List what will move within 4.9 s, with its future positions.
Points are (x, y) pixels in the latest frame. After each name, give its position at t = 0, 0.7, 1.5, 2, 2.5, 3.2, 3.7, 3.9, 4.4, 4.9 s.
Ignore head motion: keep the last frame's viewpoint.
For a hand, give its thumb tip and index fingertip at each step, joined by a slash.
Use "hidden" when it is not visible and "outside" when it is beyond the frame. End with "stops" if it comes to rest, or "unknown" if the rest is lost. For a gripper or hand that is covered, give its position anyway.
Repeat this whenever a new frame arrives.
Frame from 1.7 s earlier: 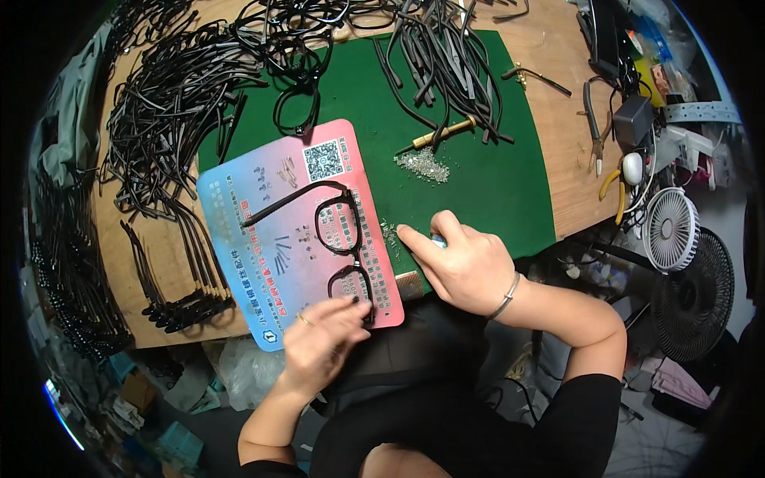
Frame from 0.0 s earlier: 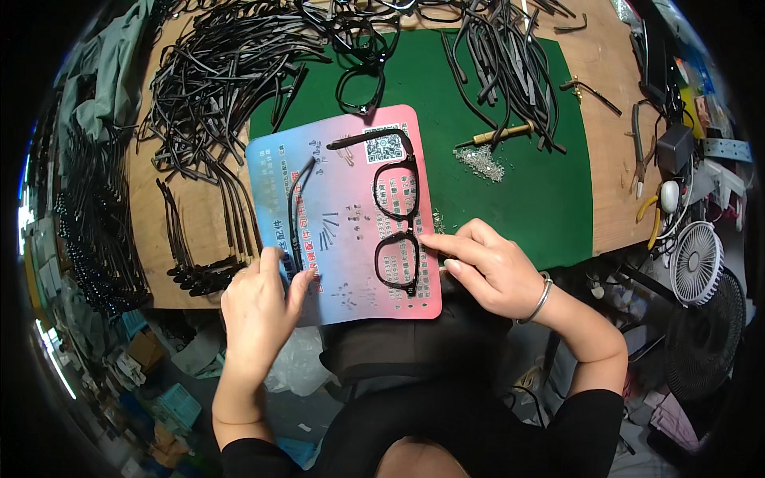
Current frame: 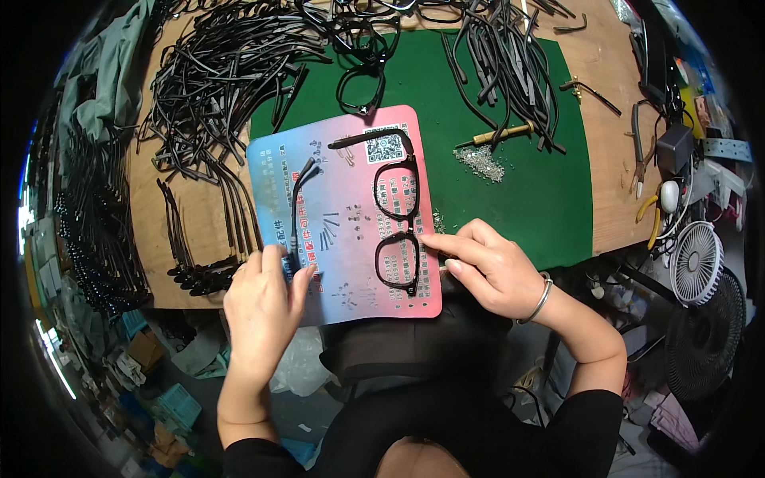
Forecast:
black eyeglass frame: (403, 223) (403, 223) (400, 230) (403, 229) (403, 228) (403, 227) (401, 226) (403, 225) (385, 230) (212, 409)
green-handled screwdriver with brass tip: (451, 256) (457, 256) (450, 250) (455, 273) (460, 294) (460, 293) (450, 281) (451, 282) (474, 255) (492, 244)
black temple arm: (295, 215) (292, 274) (339, 349) (363, 360) (367, 356) (365, 356) (366, 356) (368, 358) (386, 203) (160, 342)
left hand: (307, 266)/(287, 259) (335, 262)/(335, 251) (404, 304)/(398, 297) (406, 303)/(403, 296) (405, 297)/(404, 294) (405, 295)/(403, 293) (406, 295)/(401, 292) (407, 295)/(403, 293) (412, 299)/(400, 281) (173, 398)/(174, 368)
right hand: (453, 264)/(430, 238) (454, 263)/(430, 237) (452, 260)/(427, 234) (456, 280)/(431, 258) (446, 311)/(428, 295) (443, 309)/(428, 292) (446, 295)/(430, 279) (445, 296)/(431, 280) (475, 273)/(467, 241) (492, 252)/(483, 233)

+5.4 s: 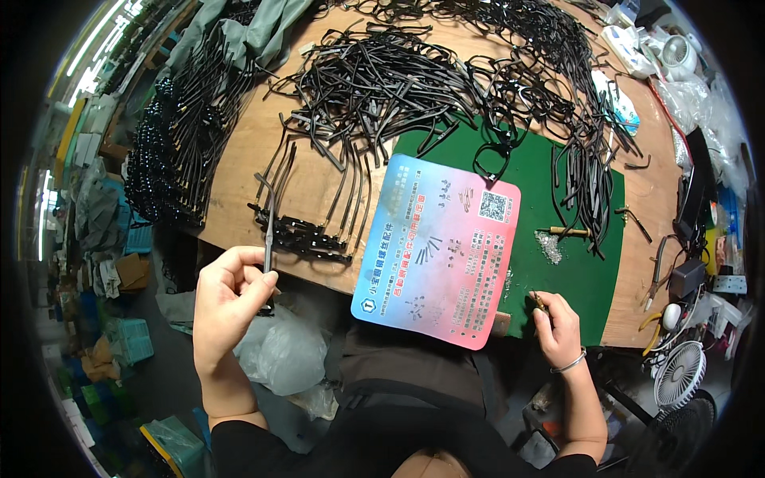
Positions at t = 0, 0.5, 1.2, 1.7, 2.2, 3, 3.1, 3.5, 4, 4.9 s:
green-handled screwdriver with brass tip: (540, 304) (544, 296) (537, 299) (627, 242) (626, 241) (552, 318) (554, 317) (550, 305) (544, 309) (564, 294)
black temple arm: hidden hidden hidden (454, 273) (471, 301) (510, 325) (510, 325) (510, 325) (488, 320) (478, 312)
left hand: (271, 265)/(270, 249) (354, 263)/(330, 208) (322, 160)/(331, 151) (448, 239)/(451, 226) (479, 291)/(488, 270) (506, 324)/(517, 316) (507, 325)/(517, 317) (505, 330)/(514, 323) (482, 321)/(496, 307) (475, 313)/(487, 299)
right hand: (537, 309)/(537, 295) (541, 303)/(539, 293) (531, 304)/(531, 292) (618, 240)/(620, 244) (619, 245)/(619, 240) (527, 312)/(530, 303) (528, 313)/(529, 305) (526, 313)/(520, 309) (525, 316)/(538, 286) (546, 300)/(552, 274)

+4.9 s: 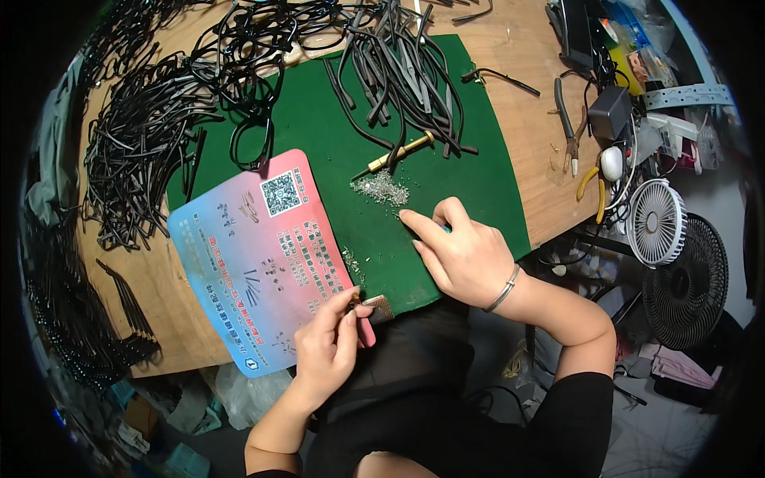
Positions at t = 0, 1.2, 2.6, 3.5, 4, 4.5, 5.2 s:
green-handled screwdriver with brass tip: (443, 227) hidden (427, 253) (498, 83) (504, 107) (428, 281) (423, 272)
black temple arm: hidden hidden hidden (336, 315) (350, 325) (381, 315) (372, 325)
left hand: (348, 311)/(352, 287) (345, 297)/(342, 276) (354, 143)/(340, 131) (311, 293)/(312, 283) (329, 299)/(332, 295) (372, 323)/(384, 297) (378, 326)/(392, 301)
right hand: (425, 246)/(412, 215) (385, 317)/(356, 296) (416, 266)/(410, 238) (481, 89)/(485, 91) (478, 114)/(486, 112) (404, 300)/(409, 297) (394, 307)/(404, 298)

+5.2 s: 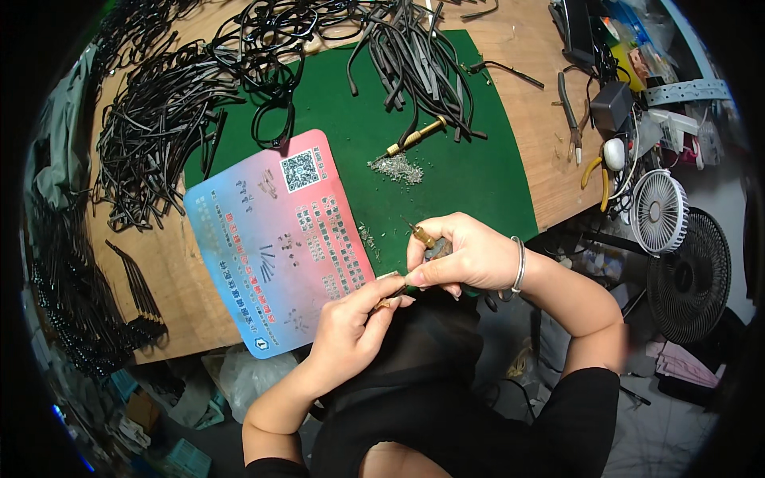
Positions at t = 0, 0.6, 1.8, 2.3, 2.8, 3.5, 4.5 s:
green-handled screwdriver with brass tip: (436, 247) (434, 281) (444, 210) (439, 210) (392, 279) (409, 292) (398, 291)
black temple arm: (385, 302) (397, 328) (353, 271) (351, 273) (356, 275) (352, 270) (349, 267)
left hand: (391, 303)/(405, 278) (396, 322)/(414, 296) (351, 280)/(360, 259) (356, 277)/(359, 255) (354, 281)/(356, 252) (354, 277)/(356, 248) (349, 274)/(352, 244)
right hand: (408, 280)/(417, 273) (418, 309)/(424, 263) (434, 227)/(412, 196) (432, 229)/(409, 201) (391, 288)/(376, 274) (384, 267)/(364, 270) (372, 268)/(363, 271)

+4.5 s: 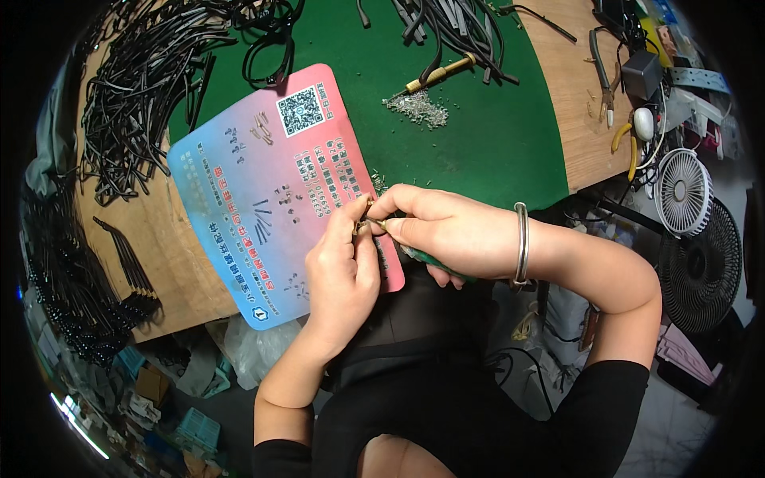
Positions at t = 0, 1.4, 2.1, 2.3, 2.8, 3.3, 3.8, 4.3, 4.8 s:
black eyeglass frame: (274, 38) (274, 38) (410, 152) (392, 288) (379, 279) (374, 279) (378, 289) (384, 295) (379, 297)
green-handled screwdriver with brass tip: (418, 252) (409, 161) (419, 96) (427, 290) (416, 284) (476, 214) (480, 199) (473, 200) (435, 220)
black temple arm: hidden hidden hidden (276, 264) (357, 298) (359, 300) (370, 308) (370, 313) (360, 317)
black temple arm: (360, 223) (327, 207) (250, 305) (238, 202) (268, 258) (289, 267) (306, 282) (307, 269) (294, 221)
left hand: (361, 231)/(364, 197) (328, 223)/(343, 200) (301, 260)/(309, 229) (293, 220)/(302, 222) (338, 217)/(337, 209) (335, 217)/(340, 209) (347, 226)/(349, 216) (367, 231)/(372, 216) (366, 222)/(369, 213)
right hand: (389, 225)/(377, 229) (387, 171)/(397, 160) (402, 128)/(401, 123) (417, 300)/(407, 280) (400, 303)/(397, 278) (474, 230)/(457, 194) (471, 219)/(444, 186) (461, 225)/(428, 200) (420, 246)/(390, 226)

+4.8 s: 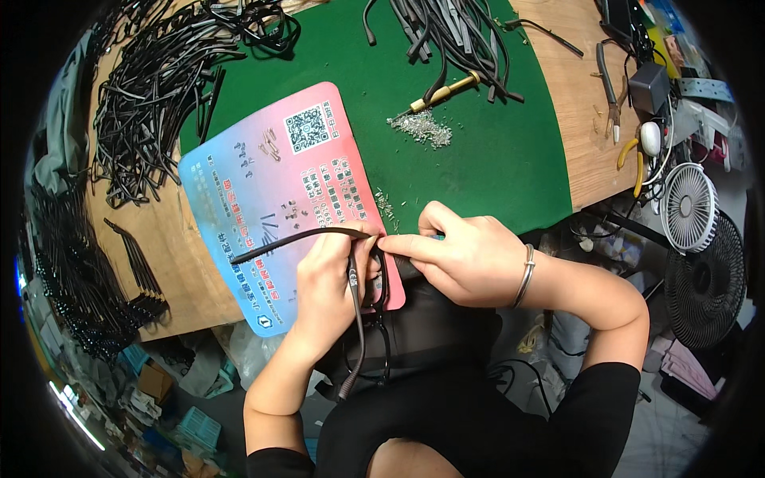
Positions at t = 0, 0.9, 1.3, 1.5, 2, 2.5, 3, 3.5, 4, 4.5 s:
black eyeglass frame: (379, 311) (381, 315) (382, 310) (367, 252) (350, 237) (351, 224) (343, 214) (348, 215) stops
green-handled screwdriver with brass tip: (435, 238) (424, 226) (417, 244) (454, 246) (482, 204) (468, 215) (465, 216) (437, 253) (440, 249) hidden
black temple arm: (360, 329) (375, 328) (372, 323) (364, 281) (270, 328) (378, 367) (360, 357) (357, 354) (403, 364) hidden
black temple arm: (299, 235) (308, 225) (300, 256) (268, 218) (255, 188) (263, 205) (228, 152) (238, 151) (240, 143) (260, 123)
left hand: (368, 238)/(371, 229) (367, 232)/(370, 227) (360, 234)/(361, 227) (336, 191)/(333, 178) (289, 256)/(286, 227) (385, 304)/(390, 293) (387, 282)/(379, 278) (387, 283)/(380, 283) (385, 281)/(382, 284) (298, 270)/(278, 273)
right hand: (420, 263)/(392, 243) (414, 252)/(395, 230) (429, 258)/(418, 230) (448, 262)/(429, 222) (458, 230)/(442, 197) (461, 232)/(432, 209) (452, 238)/(424, 215) (433, 278)/(401, 269) (434, 272)/(403, 260) (441, 268)/(402, 246)

